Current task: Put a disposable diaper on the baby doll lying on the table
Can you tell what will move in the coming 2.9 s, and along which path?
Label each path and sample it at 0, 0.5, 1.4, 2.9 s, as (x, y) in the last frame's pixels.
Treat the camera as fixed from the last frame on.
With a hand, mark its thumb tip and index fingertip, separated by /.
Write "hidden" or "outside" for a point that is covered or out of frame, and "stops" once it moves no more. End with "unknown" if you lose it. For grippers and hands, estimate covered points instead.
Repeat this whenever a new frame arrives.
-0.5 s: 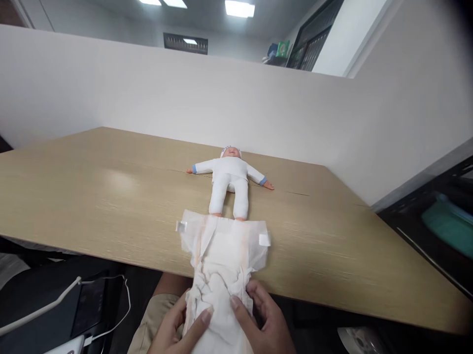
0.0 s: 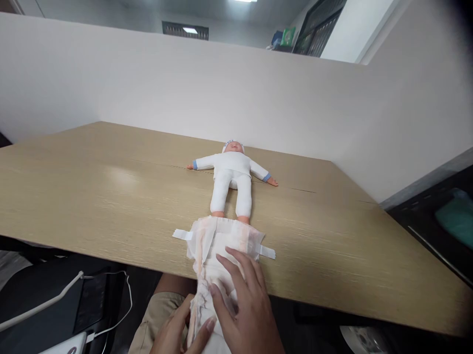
baby doll in white outfit: (233, 171) (233, 171) (232, 170) (227, 155)
white disposable diaper: (220, 278) (219, 270) (220, 259) (225, 208)
left hand: (210, 316)/(210, 308) (203, 216)/(223, 209) (242, 200)/(258, 200) (244, 176)/(252, 163)
right hand: (218, 282)/(217, 258) (210, 274)/(213, 242) (211, 261)/(213, 232) (236, 192)/(231, 187)

